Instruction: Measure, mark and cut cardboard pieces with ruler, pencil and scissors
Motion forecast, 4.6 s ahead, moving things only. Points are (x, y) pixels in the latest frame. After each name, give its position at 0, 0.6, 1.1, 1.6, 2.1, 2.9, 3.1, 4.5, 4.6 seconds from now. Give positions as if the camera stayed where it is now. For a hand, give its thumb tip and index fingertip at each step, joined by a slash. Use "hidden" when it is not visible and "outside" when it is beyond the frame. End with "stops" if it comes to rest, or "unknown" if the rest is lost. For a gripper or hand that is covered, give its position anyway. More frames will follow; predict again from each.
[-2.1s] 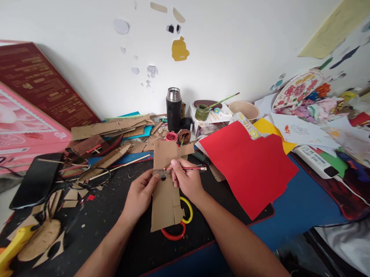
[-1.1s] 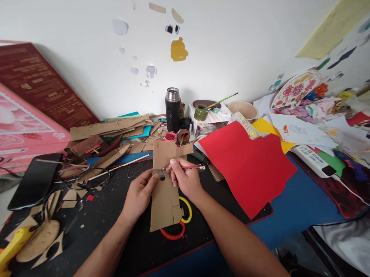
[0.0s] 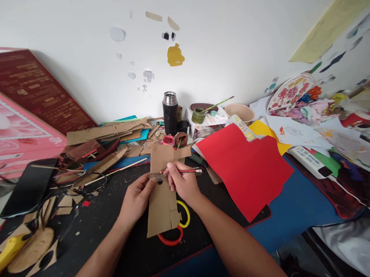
brown cardboard strip with round hole: (162, 189) (162, 190) (162, 190) (162, 189) (144, 177) (156, 188) (157, 189) (157, 174) (157, 173)
clear plastic ruler: (175, 173) (175, 173) (174, 174) (174, 174) (155, 158) (174, 168) stops
left hand: (160, 177)/(162, 176) (159, 177)/(162, 175) (159, 177)/(162, 175) (159, 177)/(161, 175) (135, 169)/(138, 165) (147, 175)/(153, 171) (145, 175)/(154, 170) (153, 179)/(156, 168) (152, 179)/(156, 168)
right hand: (168, 163)/(165, 174) (169, 163)/(165, 174) (169, 163)/(165, 174) (170, 163)/(166, 174) (173, 167)/(167, 178) (171, 163)/(169, 178) (172, 161)/(169, 174) (172, 162)/(172, 176) (172, 162)/(172, 175)

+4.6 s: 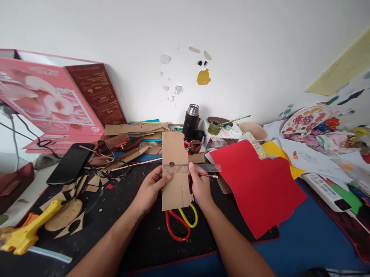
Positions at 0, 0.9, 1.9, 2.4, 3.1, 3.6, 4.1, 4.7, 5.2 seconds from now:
brown cardboard strip with round hole: (175, 171) (171, 167) (171, 167) (171, 168) (168, 165) (157, 161) (172, 170) (177, 173) (177, 173)
clear plastic ruler: (192, 168) (188, 171) (188, 171) (188, 172) (184, 168) (173, 160) (185, 175) (185, 179) (185, 180)
red pencil: (203, 175) (199, 178) (200, 177) (199, 178) (196, 177) (195, 181) stops
left hand: (172, 174)/(173, 166) (169, 173)/(169, 162) (168, 173)/(169, 162) (167, 173)/(168, 162) (164, 171)/(165, 161) (155, 165)/(154, 157) (172, 176)/(171, 166) (175, 179)/(174, 170) (176, 179)/(175, 171)
right hand: (190, 163)/(186, 176) (186, 166)/(186, 183) (186, 166)/(186, 184) (186, 166)/(185, 182) (185, 167)/(182, 183) (183, 170)/(177, 181) (189, 172)/(181, 180) (191, 167)/(182, 178) (190, 166)/(182, 179)

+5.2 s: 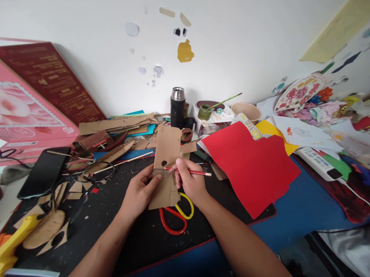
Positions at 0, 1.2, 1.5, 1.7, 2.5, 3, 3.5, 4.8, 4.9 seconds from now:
brown cardboard strip with round hole: (166, 167) (167, 168) (166, 167) (167, 167) (167, 167) (163, 165) (137, 157) (160, 161) (158, 161)
clear plastic ruler: (176, 172) (176, 173) (176, 173) (176, 173) (176, 172) (176, 169) (155, 149) (181, 166) (180, 166)
left hand: (164, 173)/(165, 164) (165, 173)/(166, 164) (165, 173)/(166, 164) (165, 172)/(166, 164) (164, 173)/(165, 163) (161, 171)/(162, 161) (136, 161)/(134, 153) (160, 172)/(164, 165) (159, 171)/(162, 164)
right hand: (178, 158)/(172, 172) (178, 158)/(172, 171) (177, 158)/(172, 171) (177, 157)/(172, 171) (178, 157)/(172, 172) (180, 159)/(173, 172) (179, 158)/(175, 173) (174, 158)/(179, 176) (173, 159)/(177, 177)

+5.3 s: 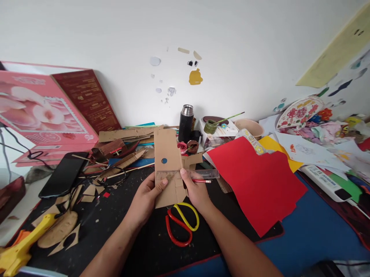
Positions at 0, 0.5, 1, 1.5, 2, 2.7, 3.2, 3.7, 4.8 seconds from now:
brown cardboard strip with round hole: (168, 168) (168, 167) (167, 166) (168, 167) (168, 166) (167, 166) (144, 157) (162, 161) (175, 168)
clear plastic ruler: (187, 175) (186, 175) (186, 176) (185, 176) (185, 176) (184, 176) (162, 162) (177, 171) (184, 181)
red pencil: (197, 180) (196, 181) (196, 181) (195, 181) (195, 181) (194, 181) (190, 183) (202, 183) (200, 182)
left hand: (169, 179)/(170, 172) (165, 176)/(169, 170) (164, 176)/(169, 170) (166, 176)/(168, 171) (165, 176)/(168, 170) (165, 175)/(168, 170) (146, 167)/(146, 164) (163, 174)/(163, 167) (177, 181)/(175, 178)
right hand: (182, 168)/(183, 184) (180, 169)/(183, 186) (179, 171)/(184, 188) (179, 171)/(183, 187) (179, 171)/(179, 186) (179, 171)/(181, 187) (179, 173)/(176, 188) (192, 170)/(185, 187) (191, 168)/(179, 180)

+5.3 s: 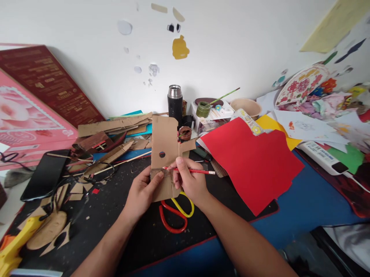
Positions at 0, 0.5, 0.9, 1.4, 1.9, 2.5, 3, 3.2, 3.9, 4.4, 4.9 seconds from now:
brown cardboard strip with round hole: (165, 158) (165, 158) (165, 158) (165, 158) (165, 158) (165, 159) (165, 159) (165, 159) (151, 153) (132, 151) (149, 156)
clear plastic ruler: (176, 171) (176, 171) (176, 171) (175, 171) (175, 171) (175, 172) (175, 171) (175, 171) (169, 162) (151, 152) (170, 161)
left hand: (165, 172)/(166, 169) (165, 172)/(166, 168) (165, 172)/(166, 168) (164, 172)/(165, 168) (165, 172)/(166, 168) (165, 172)/(166, 168) (165, 172)/(167, 168) (166, 173)/(167, 169) (152, 166)/(153, 160) (133, 161)/(133, 161) (149, 166)/(150, 163)
right hand: (178, 156)/(167, 170) (177, 157)/(167, 171) (177, 157)/(167, 170) (176, 157)/(167, 171) (177, 156)/(167, 170) (176, 156)/(168, 171) (177, 156)/(168, 170) (176, 156)/(168, 171) (178, 160)/(171, 178) (180, 154)/(174, 171) (170, 160)/(168, 173)

